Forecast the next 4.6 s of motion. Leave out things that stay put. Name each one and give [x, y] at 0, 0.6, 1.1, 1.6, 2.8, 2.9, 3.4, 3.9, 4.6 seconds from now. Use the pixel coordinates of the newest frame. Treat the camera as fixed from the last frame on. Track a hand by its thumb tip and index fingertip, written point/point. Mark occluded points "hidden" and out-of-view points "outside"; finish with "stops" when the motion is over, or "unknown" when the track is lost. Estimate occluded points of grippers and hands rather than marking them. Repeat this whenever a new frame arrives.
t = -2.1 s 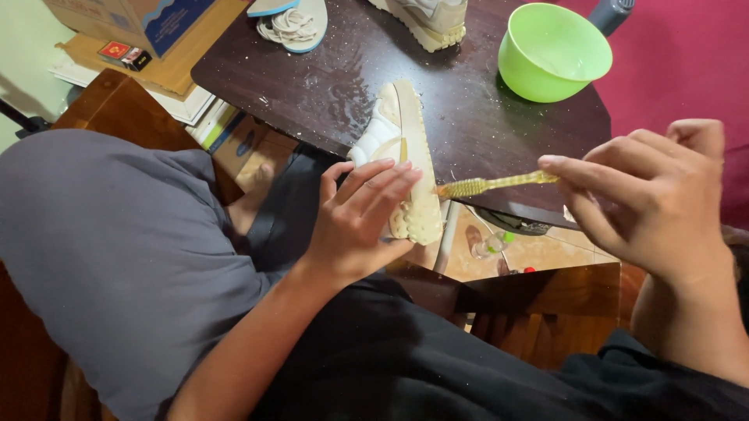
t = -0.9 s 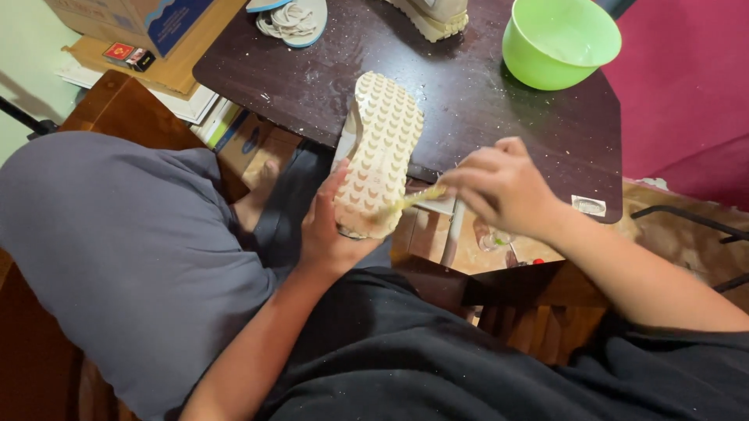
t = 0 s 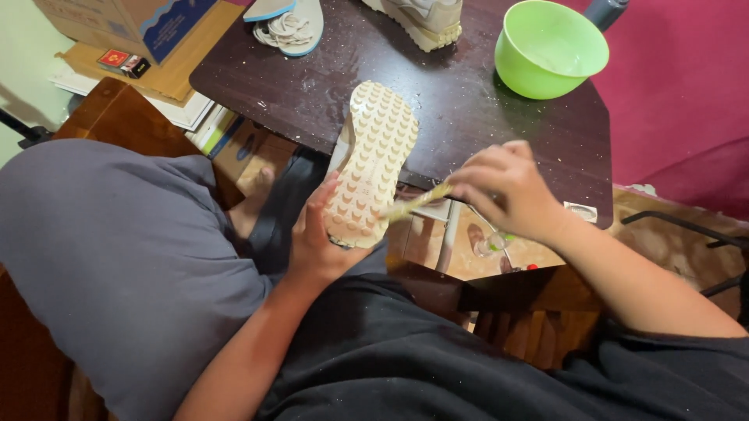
white and cream sneaker: [372, 164] [371, 163] [374, 164] [371, 174] [338, 209] [346, 208] [353, 198] [352, 197] [361, 199]
yellow toothbrush: [433, 195] [464, 141] [435, 188] [456, 167] [485, 129] [481, 134] [464, 153] [458, 168] [425, 197]
left hand: [381, 229]/[338, 183] [377, 233]/[335, 179] [375, 230]/[338, 180] [372, 241]/[329, 183] [281, 236]/[273, 203] [300, 257]/[270, 207] [313, 218]/[321, 202] [335, 244]/[296, 208] [361, 262]/[320, 225]
right hand: [458, 191]/[450, 188] [490, 145]/[483, 138] [454, 182]/[446, 182] [484, 170]/[463, 163] [512, 144]/[502, 133] [512, 144]/[499, 132] [491, 161]/[478, 153] [484, 189]/[476, 179] [448, 219]/[438, 205]

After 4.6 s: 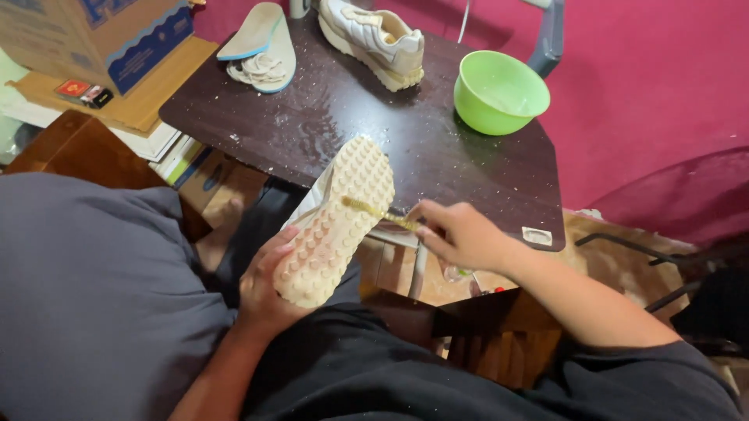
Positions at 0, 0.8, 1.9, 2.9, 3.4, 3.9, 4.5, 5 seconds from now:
white and cream sneaker: [335, 222] [343, 229] [317, 219] [333, 220] [359, 214] [367, 219] stops
yellow toothbrush: [396, 219] [428, 175] [430, 159] [454, 150] [410, 187] [393, 212] [405, 180] [374, 229]
left hand: [337, 285]/[295, 250] [332, 282]/[288, 245] [241, 236]/[273, 232] [249, 243]/[256, 210] [320, 234]/[308, 223] [344, 253]/[316, 225] [343, 255]/[315, 226] [346, 260]/[318, 228]
right hand: [418, 239]/[409, 226] [447, 188]/[446, 182] [450, 183]/[435, 156] [463, 162]/[458, 148] [441, 195]/[422, 185] [436, 206]/[404, 203] [446, 184]/[426, 179] [412, 221]/[387, 225]

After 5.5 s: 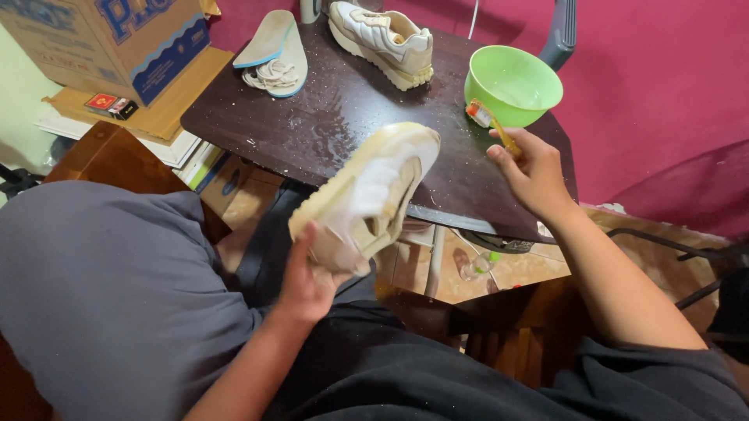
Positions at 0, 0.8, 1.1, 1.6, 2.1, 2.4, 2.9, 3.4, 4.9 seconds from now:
white and cream sneaker: [363, 199] [369, 110] [356, 86] [318, 50] [317, 49] [331, 77] [337, 89] [344, 172] [365, 227]
yellow toothbrush: [501, 132] [472, 179] [470, 181] [467, 185] [466, 186] [466, 185] [465, 181] [464, 145] [433, 163]
left hand: [307, 218]/[328, 218] [295, 197]/[341, 167] [282, 179]/[330, 147] [308, 124]/[273, 102] [311, 126]/[276, 111] [264, 130]/[303, 128] [269, 152]/[321, 155] [295, 220]/[317, 199] [321, 273]/[316, 241]
right hand: [491, 149]/[491, 134] [459, 186]/[451, 156] [455, 187]/[447, 161] [455, 192]/[447, 174] [454, 194]/[445, 180] [454, 193]/[445, 179] [455, 189]/[445, 181] [477, 167]/[465, 147] [474, 182]/[458, 179]

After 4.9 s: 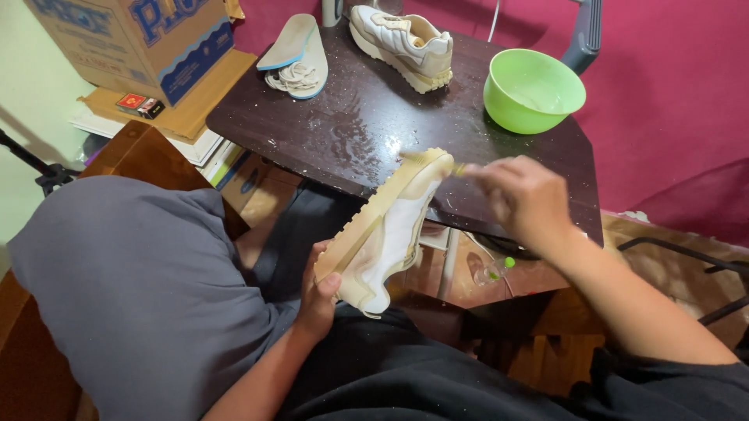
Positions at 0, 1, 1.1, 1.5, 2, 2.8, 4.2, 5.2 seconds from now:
white and cream sneaker: [382, 230] [386, 233] [387, 232] [386, 233] [379, 230] [351, 199] [362, 202] [346, 196]
yellow toothbrush: [452, 168] [460, 157] [454, 171] [432, 197] [476, 151] [443, 182] [438, 178] [435, 197]
left hand: [337, 274]/[333, 242] [337, 275]/[335, 242] [336, 276]/[337, 241] [335, 276]/[339, 240] [325, 271]/[327, 236] [289, 263]/[261, 219] [355, 256]/[334, 237] [307, 251]/[345, 238]
right hand: [493, 188]/[476, 184] [499, 179]/[481, 171] [497, 192]/[479, 185] [478, 206]/[458, 204] [512, 168]/[492, 160] [469, 191]/[458, 184] [482, 190]/[462, 183] [471, 210]/[456, 212]

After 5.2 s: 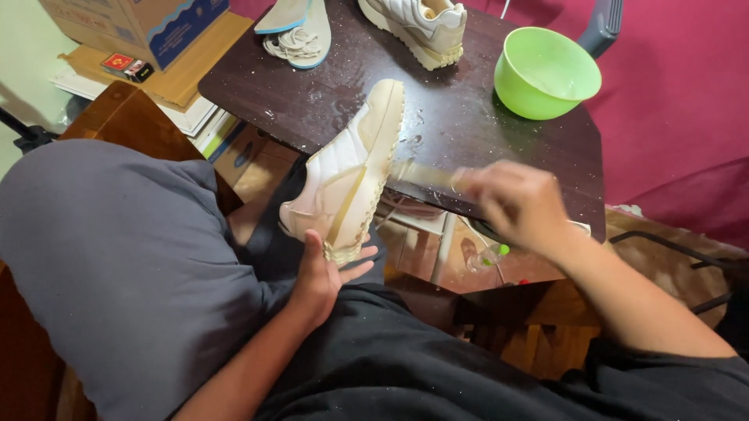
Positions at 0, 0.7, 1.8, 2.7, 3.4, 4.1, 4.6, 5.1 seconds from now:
white and cream sneaker: [349, 173] [352, 176] [365, 181] [362, 187] stops
yellow toothbrush: [445, 179] [449, 172] [377, 208] [422, 138] [447, 115] [432, 120] [467, 140] [452, 135]
left hand: [306, 230]/[345, 217] [330, 233]/[361, 230] [302, 212]/[356, 223] [300, 221]/[331, 223] [289, 216]/[285, 211] [291, 219]/[287, 211] [298, 227]/[291, 211] [297, 224]/[291, 211]
right hand: [481, 194]/[466, 196] [478, 169]/[468, 167] [399, 193]/[396, 193] [444, 132]/[438, 126] [470, 108]/[469, 103] [452, 115]/[448, 111] [482, 152]/[471, 133] [469, 154]/[457, 138]

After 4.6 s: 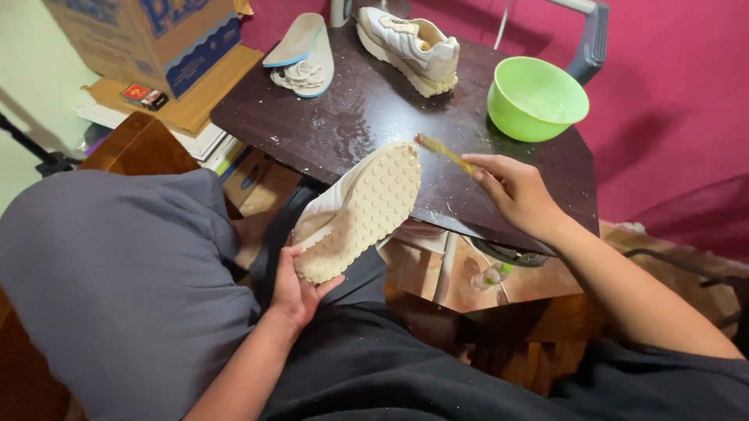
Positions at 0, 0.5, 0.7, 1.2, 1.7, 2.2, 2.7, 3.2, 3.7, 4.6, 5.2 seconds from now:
white and cream sneaker: [358, 212] [360, 210] [359, 210] [364, 209] [374, 210] [383, 209] stops
yellow toothbrush: [459, 161] [446, 158] [438, 168] [429, 166] [436, 166] [438, 167] [478, 177] [448, 197] [492, 168] [456, 197] [426, 206]
left hand: [300, 244]/[293, 229] [298, 241]/[293, 229] [298, 242]/[295, 229] [303, 237]/[302, 231] [370, 295]/[292, 217] [361, 276]/[344, 227] [366, 269]/[338, 221] [364, 268]/[340, 221] [363, 269]/[339, 221] [362, 267]/[344, 225] [373, 268]/[344, 227]
right hand: [473, 173]/[463, 156] [462, 175]/[450, 160] [458, 182]/[445, 168] [457, 180]/[440, 170] [457, 180]/[444, 171] [456, 179]/[445, 171] [501, 182]/[487, 171] [467, 191]/[466, 189] [513, 164]/[511, 164] [476, 199]/[471, 195] [442, 210]/[431, 207]

